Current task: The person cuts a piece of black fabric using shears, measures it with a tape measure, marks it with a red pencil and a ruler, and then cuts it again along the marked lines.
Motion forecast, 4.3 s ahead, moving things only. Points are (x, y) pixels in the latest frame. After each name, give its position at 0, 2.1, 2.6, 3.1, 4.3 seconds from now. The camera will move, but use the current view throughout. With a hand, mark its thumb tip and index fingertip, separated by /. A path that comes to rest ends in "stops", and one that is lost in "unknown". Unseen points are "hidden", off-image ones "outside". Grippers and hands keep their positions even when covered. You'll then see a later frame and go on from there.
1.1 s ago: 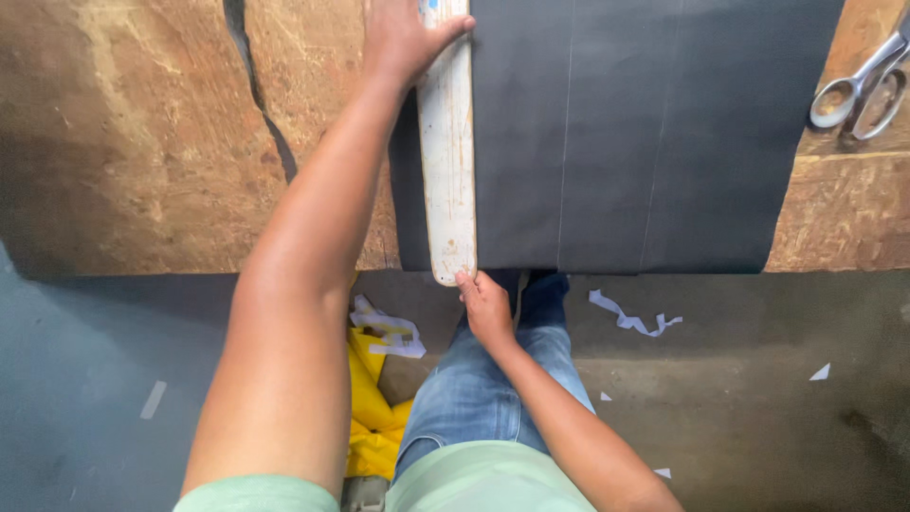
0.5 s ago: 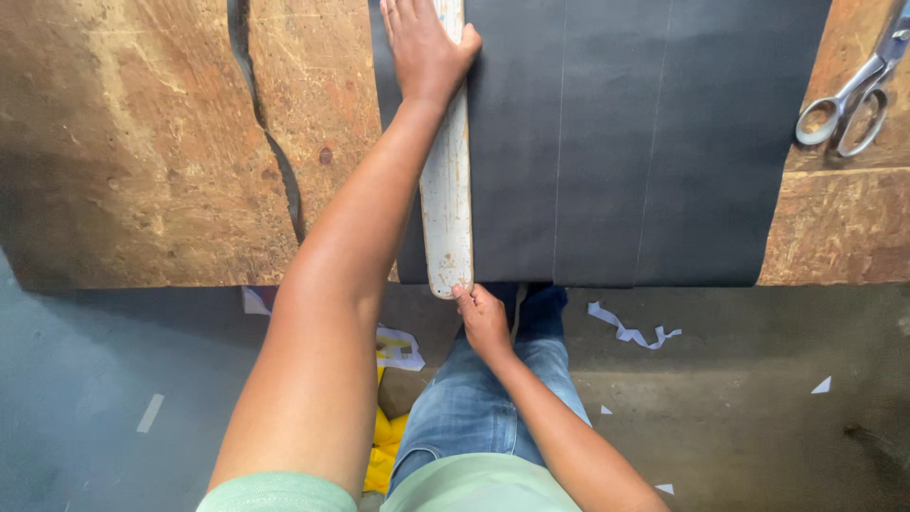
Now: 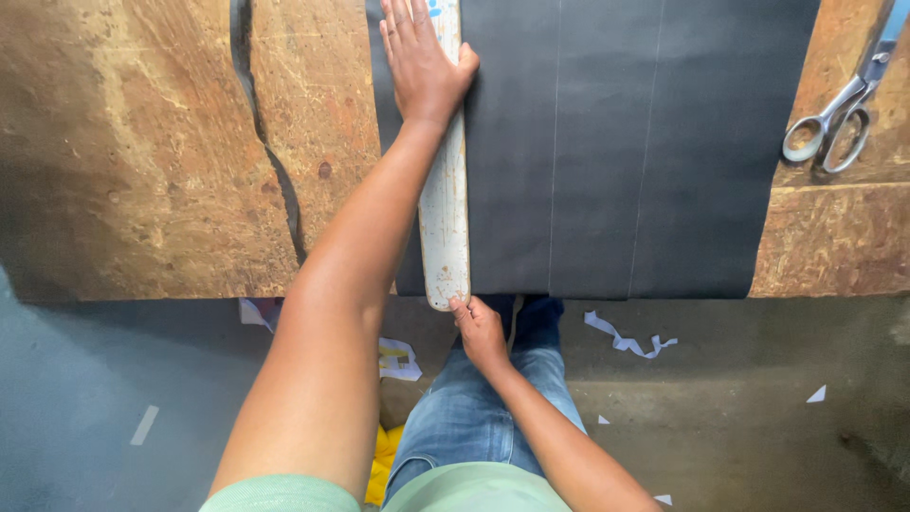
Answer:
long white wooden ruler: (446, 156) outside outside (443, 133) (136, 242)
red pencil: hidden hidden (470, 165) (505, 364) (668, 297)
left hand: (465, 52)/outside (458, 21)/outside (452, 30)/outside (474, 31)/outside (190, 150)/(163, 136)

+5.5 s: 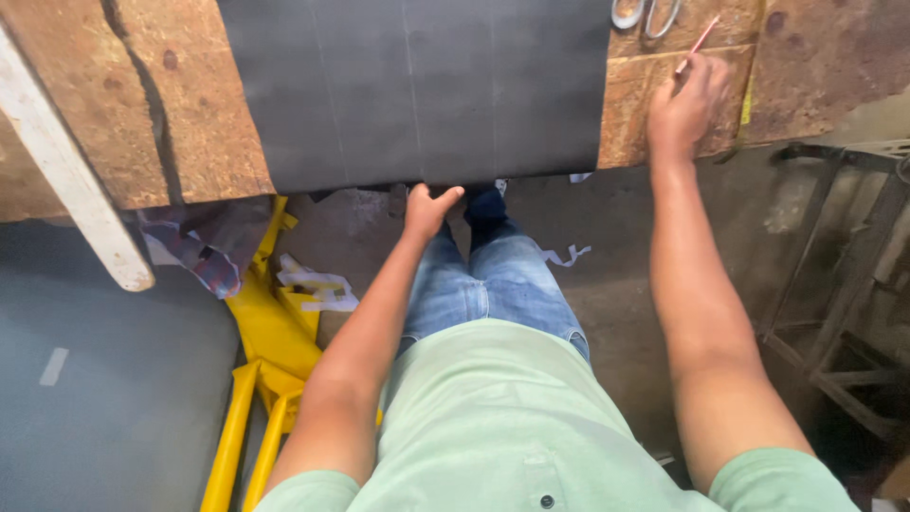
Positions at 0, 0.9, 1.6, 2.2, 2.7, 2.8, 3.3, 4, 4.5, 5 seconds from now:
large metal shears: (644, 13) (637, 54) (517, 257) (498, 221) (497, 218) (497, 219) (497, 186) (497, 157) (496, 151) (494, 133)
black fabric sheet: (424, 88) (413, 107) (423, 128) (430, 140) (429, 142) (428, 143) (425, 141) stops
right hand: (671, 86)/(684, 61) (626, 77)/(623, 66) (515, 303)/(520, 302) (476, 258)/(489, 263) (476, 258)/(492, 271) (476, 258)/(491, 272) (474, 232)/(490, 244) (471, 204)/(489, 219) (468, 197)/(490, 215) (467, 172)/(489, 193)

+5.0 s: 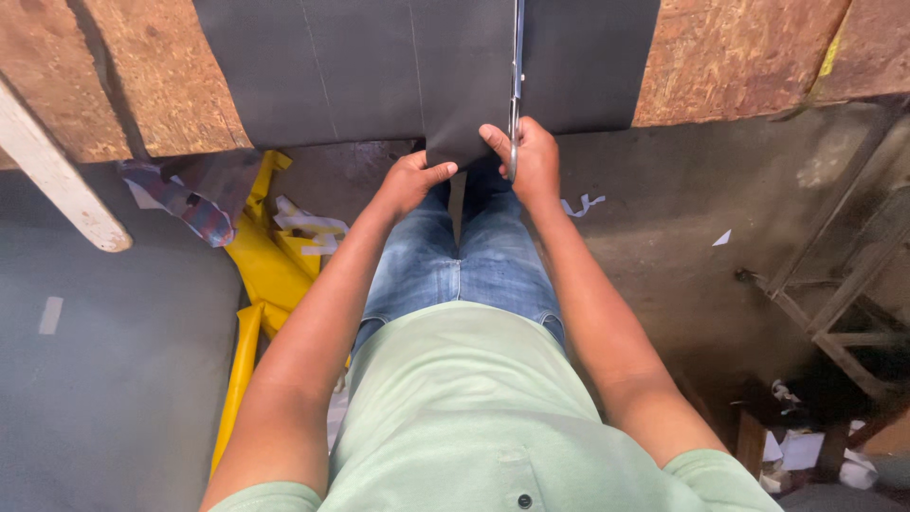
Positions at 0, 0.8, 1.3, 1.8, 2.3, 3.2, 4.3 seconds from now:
large metal shears: (516, 78) (516, 37) (518, 2) outside outside outside outside
black fabric sheet: (432, 71) (431, 65) (428, 58) (434, 5) stops
left hand: (466, 167)/(460, 168) (456, 167)/(461, 156) (455, 165)/(458, 157) (442, 166)/(428, 162) outside outside outside
right hand: (481, 127)/(506, 152) (485, 79)/(516, 105) (483, 40)/(518, 69) outside/(521, 22) outside/(520, 11) outside outside

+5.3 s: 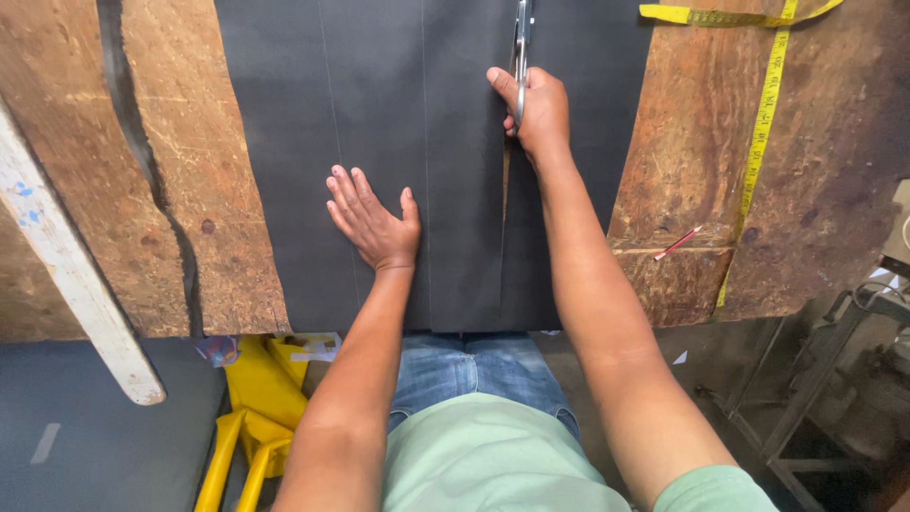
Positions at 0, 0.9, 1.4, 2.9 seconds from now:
large metal shears: (522, 46) outside outside outside
right hand: (490, 68)/(519, 96) outside/(523, 5) outside outside

